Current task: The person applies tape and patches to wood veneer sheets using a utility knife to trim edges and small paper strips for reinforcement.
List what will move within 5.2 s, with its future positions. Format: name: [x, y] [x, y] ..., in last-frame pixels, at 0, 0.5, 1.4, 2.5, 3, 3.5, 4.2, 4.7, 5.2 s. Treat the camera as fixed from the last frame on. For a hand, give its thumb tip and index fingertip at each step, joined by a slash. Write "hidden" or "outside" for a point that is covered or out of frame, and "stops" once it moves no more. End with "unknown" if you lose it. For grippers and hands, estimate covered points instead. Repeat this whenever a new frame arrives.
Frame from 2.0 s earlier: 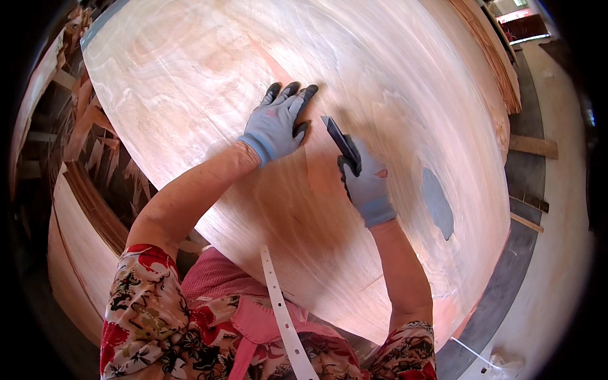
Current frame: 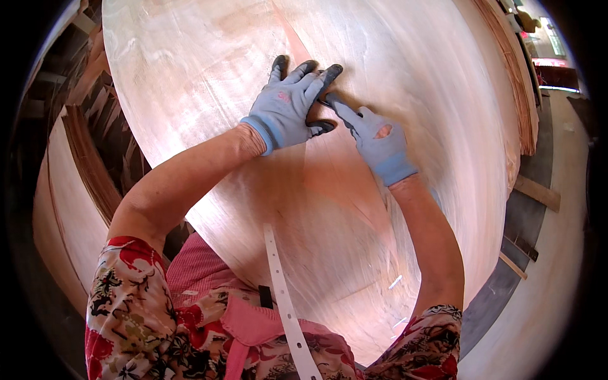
black utility knife: [333, 104] [367, 167] [390, 228] [379, 157] stops
thin pinkish veneer offcut: [333, 166] [333, 166] [333, 166] [323, 169] [229, 163] [121, 188] hidden hidden hidden
white perforated paper tape strip: [285, 302] [285, 302] [285, 302] [285, 302] [285, 302] [285, 302] [257, 341] [269, 149] [274, 166]
left hand: [333, 124]/[339, 65] [329, 117]/[336, 65] [326, 118]/[337, 80] [325, 126]/[342, 97] [245, 109]/[258, 89] [100, 176]/[95, 164] [225, 334]/[267, 303] [312, 113]/[312, 130] [315, 121]/[310, 137]
right hand: [360, 125]/[337, 102] [391, 190]/[371, 163] [381, 229]/[397, 220] [375, 167]/[376, 163] [364, 182]/[367, 175] [380, 182]/[377, 180] [331, 145]/[336, 123] [332, 144]/[333, 120] [332, 139]/[328, 116]

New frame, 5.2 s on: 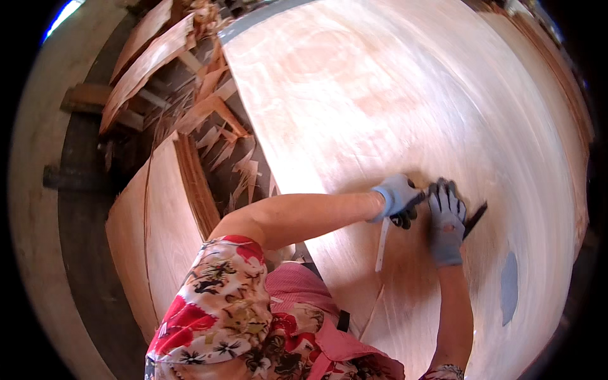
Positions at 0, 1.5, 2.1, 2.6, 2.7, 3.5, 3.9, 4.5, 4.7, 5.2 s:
black utility knife: [474, 220] [474, 220] [474, 220] [474, 220] [474, 220] [474, 220] [480, 208] [489, 216] [483, 215] [485, 213]
white perforated paper tape strip: [386, 228] [414, 251] [384, 216] [391, 187] [404, 193] [343, 199] hidden hidden hidden hidden
left hand: [425, 192]/[420, 204] [458, 264]/[444, 268] [420, 233]/[414, 239] [430, 207]/[423, 211] [443, 206]/[435, 213] [347, 215]/[337, 220] [239, 266]/[242, 251] [329, 162]/[336, 135] [332, 162]/[339, 137] [311, 157]/[316, 128]
right hand: [435, 207]/[432, 188] [449, 283]/[458, 263] [448, 275]/[452, 254] [428, 252]/[433, 229] [440, 248]/[452, 226] [447, 221]/[460, 204] [466, 206]/[484, 201] [481, 217]/[490, 214] [474, 219]/[481, 217] [475, 218]/[479, 216]

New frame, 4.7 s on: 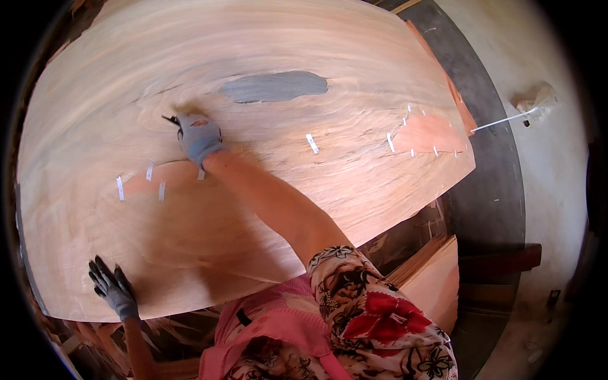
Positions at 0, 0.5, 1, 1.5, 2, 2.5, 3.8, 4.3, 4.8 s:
black utility knife: [176, 122] [158, 126] [162, 125] [196, 105] [80, 200] [42, 267] hidden hidden hidden
left hand: [114, 267]/[95, 256] [108, 286]/[86, 276] [94, 270]/[74, 262] [90, 258]/[71, 252] [83, 254]/[63, 253] [149, 356]/[140, 356] [114, 307]/[115, 308] [106, 275]/[103, 275] [106, 280]/[105, 280]
right hand: [181, 131]/[184, 121] [167, 138]/[168, 131] [180, 125]/[174, 118] [202, 100]/[191, 92] [91, 184]/[75, 178] [42, 246]/[37, 249] [43, 262]/[38, 241] [43, 252]/[41, 235] [45, 250]/[41, 231]

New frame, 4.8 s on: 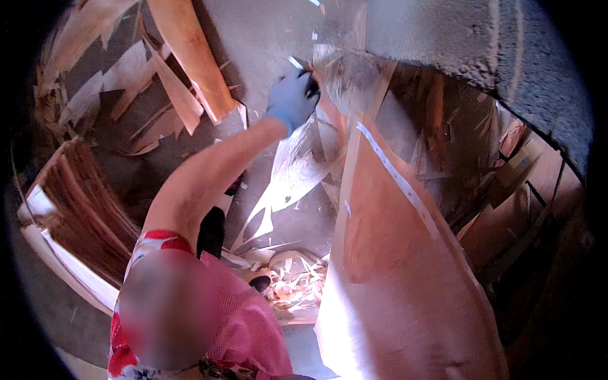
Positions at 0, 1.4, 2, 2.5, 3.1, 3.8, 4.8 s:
white perforated paper tape strip: [298, 66] hidden hidden hidden hidden hidden outside
right hand: [469, 357]/[484, 344] outside unknown

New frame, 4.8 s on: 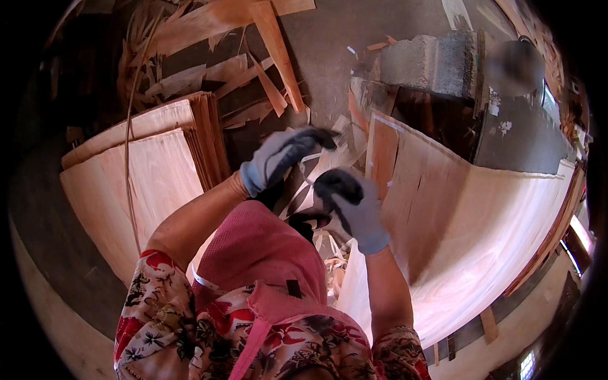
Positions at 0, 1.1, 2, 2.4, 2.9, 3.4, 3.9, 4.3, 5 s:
black utility knife: [344, 187] [299, 111] [318, 117] [385, 268] outside [355, 373] [354, 358] [362, 365] [358, 359]
white perforated paper tape strip: [306, 173] [245, 135] [250, 169] [295, 192] [320, 264] [335, 304] [343, 327] [365, 357] [358, 360]
long orange veneer piece: [277, 54] [281, 48] [291, 55] [349, 186] [412, 326] [384, 330] [375, 311] [375, 319] [375, 319]
left hand: [301, 148]/[317, 136] [240, 170]/[241, 161] [250, 177]/[251, 174] [261, 201]/[267, 187] [262, 304]/[266, 289] [265, 288]/[287, 279] [352, 331]/[354, 319] [365, 359]/[374, 352] [359, 364]/[366, 357]
right hand: [328, 189]/[327, 174] [296, 117]/[299, 108] [312, 116]/[315, 109] [369, 260]/[372, 244] outside/[413, 375] [356, 370]/[362, 370] [355, 356]/[359, 355] [362, 364]/[369, 359] [356, 359]/[361, 356]

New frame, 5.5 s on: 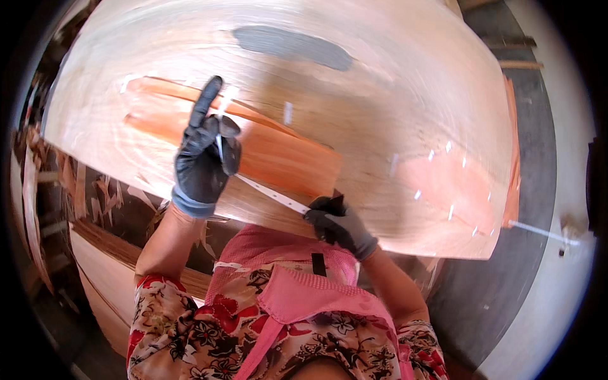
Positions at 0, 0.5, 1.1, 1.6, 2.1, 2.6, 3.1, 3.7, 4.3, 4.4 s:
black utility knife: [333, 204] [276, 134] [289, 45] [346, 9] [266, 111] [219, 164] [181, 131] [208, 97] [249, 78] [250, 76]
white perforated paper tape strip: [257, 186] [178, 258] [202, 272] [214, 279] [202, 291] [140, 224] [161, 203] [180, 191] [186, 108] [182, 116]
long orange veneer piece: [242, 141] [216, 132] [237, 97] [281, 38] [267, 38] stops
left hand: [208, 122]/[219, 84] [176, 255]/[181, 232] [226, 289]/[211, 244] [228, 290]/[210, 262] [160, 270]/[170, 266] [102, 228]/[120, 203] [91, 191]/[118, 183] [109, 172]/[153, 198] [142, 135]/[132, 115] [174, 126]/[154, 86]
right hand: [310, 216]/[308, 217] [264, 140]/[268, 128] [277, 61]/[290, 58] [341, 10]/[345, 5] [258, 120]/[248, 115] [208, 188]/[198, 172] [161, 159]/[155, 155] [178, 128]/[173, 127] [211, 99]/[201, 86] [208, 105]/[200, 87]

